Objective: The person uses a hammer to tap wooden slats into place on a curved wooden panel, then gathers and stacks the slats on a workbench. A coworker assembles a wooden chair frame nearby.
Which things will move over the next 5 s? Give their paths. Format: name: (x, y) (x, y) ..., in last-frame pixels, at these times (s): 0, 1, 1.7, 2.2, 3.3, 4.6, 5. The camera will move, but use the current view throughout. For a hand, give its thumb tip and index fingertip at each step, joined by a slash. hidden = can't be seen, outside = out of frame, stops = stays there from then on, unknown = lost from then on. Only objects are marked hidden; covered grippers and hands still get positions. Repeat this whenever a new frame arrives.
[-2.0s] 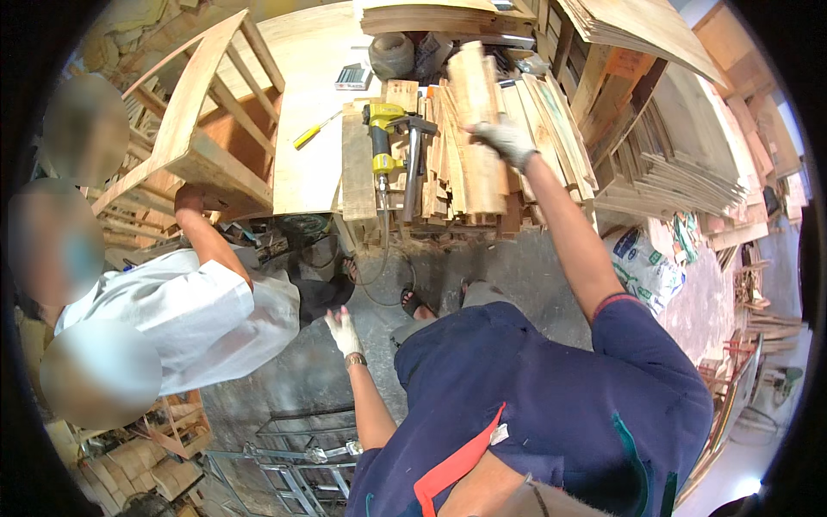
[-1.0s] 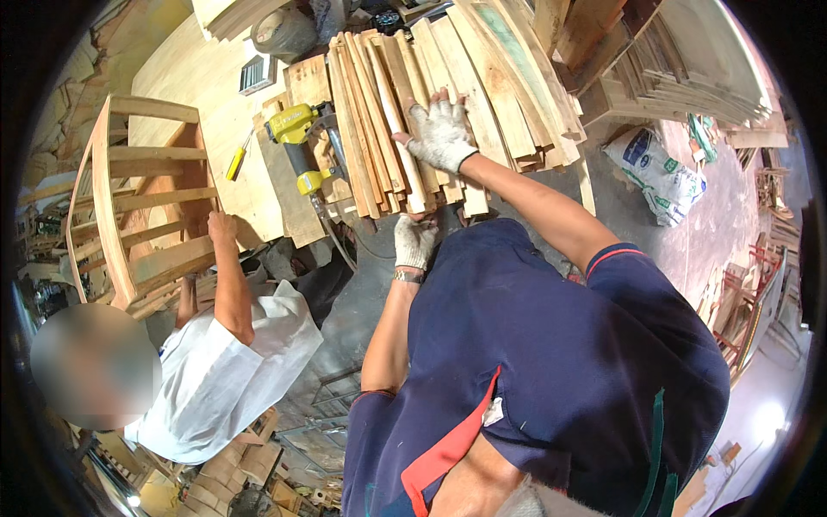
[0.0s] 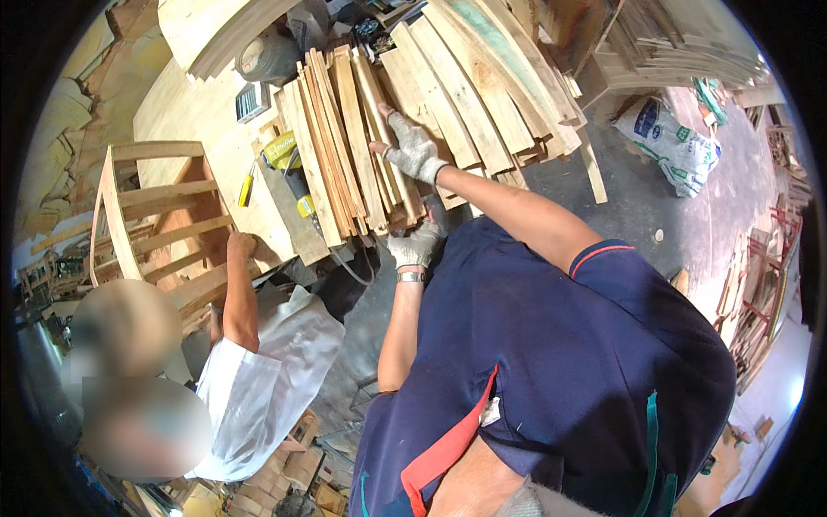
bundle of narrow wooden slats: (349, 145) (337, 139) (319, 138) (336, 136) (320, 142) stops
bundle of wide wooden slats: (481, 93) (481, 93) (481, 93) (481, 93) (473, 88) (457, 98) (423, 119)
left hand: (388, 218)/(408, 201) (327, 182)/(277, 189) (335, 194)/(294, 205) (338, 200)/(303, 202) (413, 175)/(427, 187) (421, 181)/(452, 178) (402, 209)/(425, 202)
right hand: (366, 153)/(384, 104) (360, 150)/(394, 119) (343, 141)/(378, 105) (427, 141)/(427, 125) (515, 102)/(546, 87) (494, 147)/(532, 104) (402, 207)/(415, 149)

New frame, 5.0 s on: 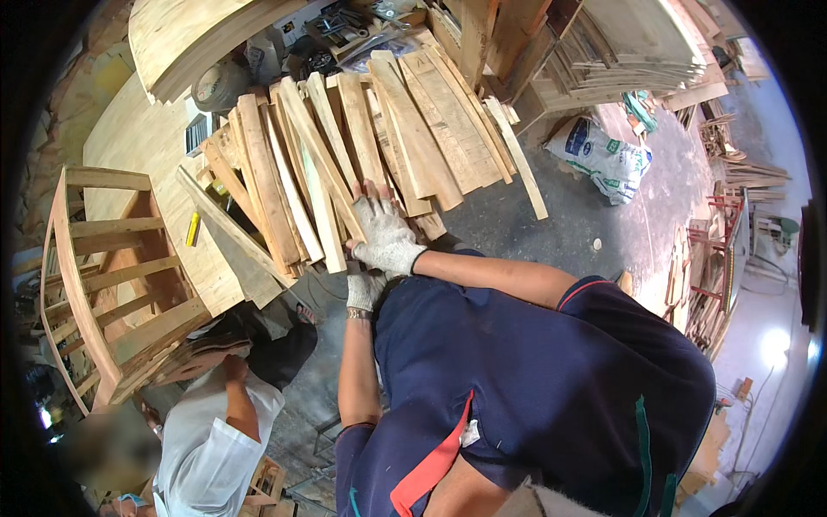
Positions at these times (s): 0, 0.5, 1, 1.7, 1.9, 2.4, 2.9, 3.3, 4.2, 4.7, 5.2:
long pale wooden strip: (519, 158) (519, 158) (519, 158) (524, 155) (539, 146) (546, 157) stops
wide wooden boards with pen marks: hidden hidden hidden (444, 135) (444, 135) (444, 135) (444, 135) (433, 121) (360, 120) (332, 152) (336, 146)
wooden slat with black writing: hidden hidden hidden hidden hidden hidden hidden (458, 116) (385, 106) (434, 111) (456, 114)
left hand: (351, 244)/(371, 236) (352, 261)/(371, 258) (410, 288)/(403, 279) (477, 226)/(465, 218) (459, 230)/(449, 222) (408, 252)/(403, 239) (429, 208)/(415, 195) (464, 159)/(436, 168) (425, 200)/(364, 180) (403, 209)/(345, 194) (396, 211)/(344, 193)
right hand: (353, 241)/(364, 181) (452, 176)/(462, 165) (522, 186)/(540, 168) (514, 195)/(524, 179) (515, 181)/(531, 165) (479, 126)/(480, 137) (461, 140)/(482, 151) (480, 127)/(474, 135) (399, 189)/(419, 159) (468, 180)/(479, 154) (469, 169)/(478, 151)

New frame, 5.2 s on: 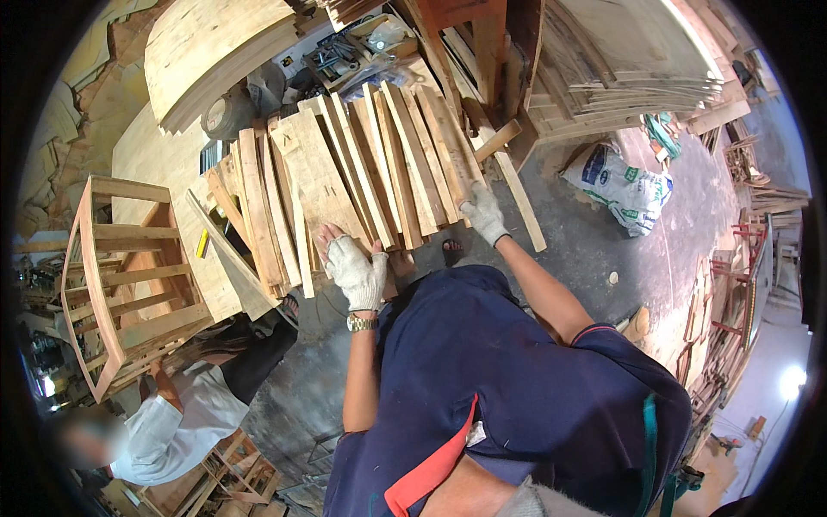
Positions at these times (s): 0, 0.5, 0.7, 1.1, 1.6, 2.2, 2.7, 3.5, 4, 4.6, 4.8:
wooden slat with black writing: (448, 145) (456, 144) (453, 141) (455, 135) (456, 139) (467, 168) (457, 151) (454, 141) hidden hidden hidden
plain wooden slat: hidden hidden hidden hidden hidden hidden hidden (427, 152) (425, 140) (449, 140) (448, 139)
right hand: (460, 201)/(472, 183) (468, 193)/(485, 173) (453, 195)/(467, 183) (466, 191)/(472, 191) (465, 211)/(483, 183) (486, 236)/(505, 218) (477, 201)/(491, 189) (468, 195)/(478, 175) (450, 195)/(457, 181) (466, 198)/(480, 179) (464, 192)/(475, 170)

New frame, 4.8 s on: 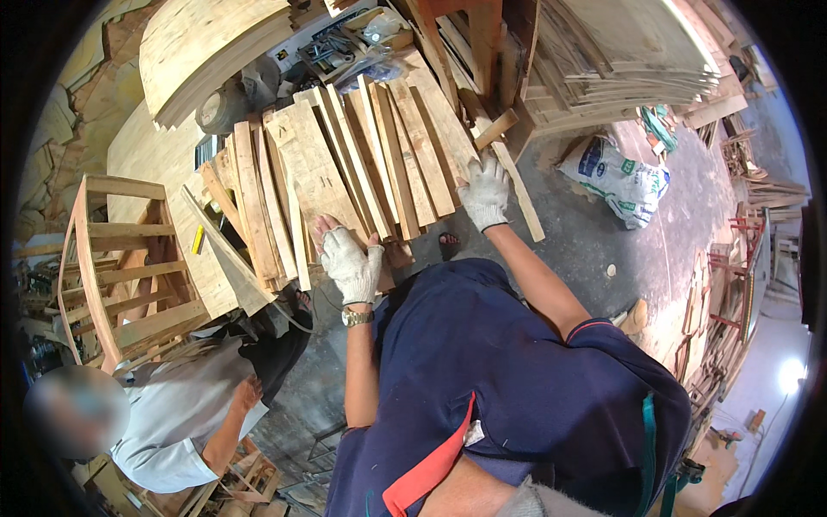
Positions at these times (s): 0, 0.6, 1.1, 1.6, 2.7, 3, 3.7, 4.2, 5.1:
right hand: (460, 178)/(471, 155) (440, 175)/(455, 167) (463, 173)/(482, 148) (461, 172)/(470, 147) (431, 190)/(448, 185) (437, 187)/(452, 178) (454, 182)/(462, 176) (442, 196)/(444, 162) (444, 183)/(449, 166)

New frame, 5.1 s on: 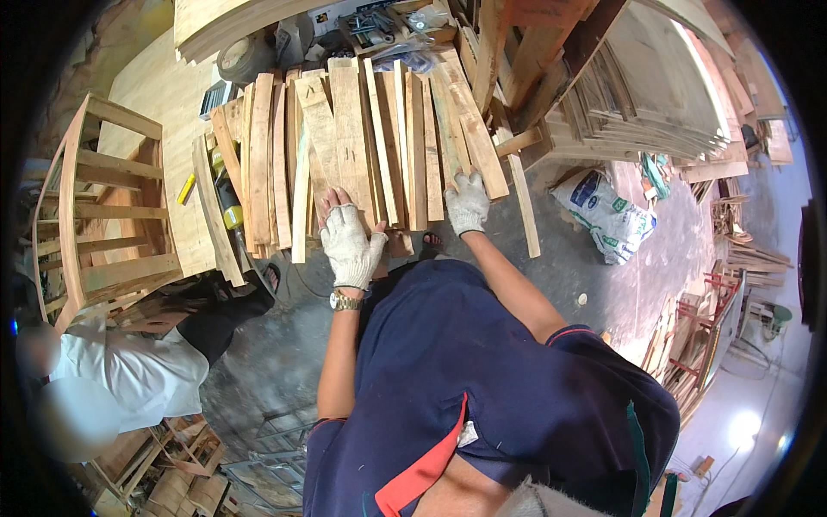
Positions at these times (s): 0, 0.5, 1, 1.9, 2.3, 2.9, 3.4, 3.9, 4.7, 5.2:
right hand: (450, 187)/(458, 172) (473, 173)/(483, 148) (453, 207)/(469, 192) (444, 218)/(456, 195) (458, 202)/(465, 191) (424, 199)/(446, 183) (461, 187)/(477, 171) (427, 194)/(449, 172) (462, 219)/(475, 194) (456, 223)/(475, 192)

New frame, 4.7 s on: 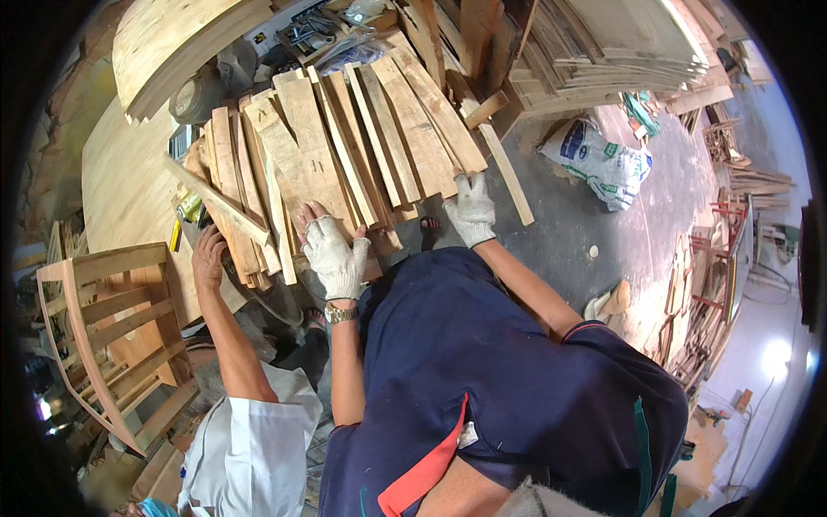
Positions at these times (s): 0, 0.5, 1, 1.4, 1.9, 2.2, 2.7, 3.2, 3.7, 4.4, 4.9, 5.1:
pale flat wooden slat: hidden hidden hidden hidden (390, 134) (390, 134) (394, 135) (430, 95) stops
right hand: (448, 202)/(456, 173) (443, 206)/(455, 171) (435, 193)/(439, 157) (405, 131)/(398, 107) (412, 134)/(407, 103) (400, 130)/(405, 107) (418, 162)/(423, 153) (455, 149)/(460, 131) (450, 147)/(456, 129) (389, 178)/(401, 161) (433, 160)/(438, 133) (435, 157)/(437, 131)

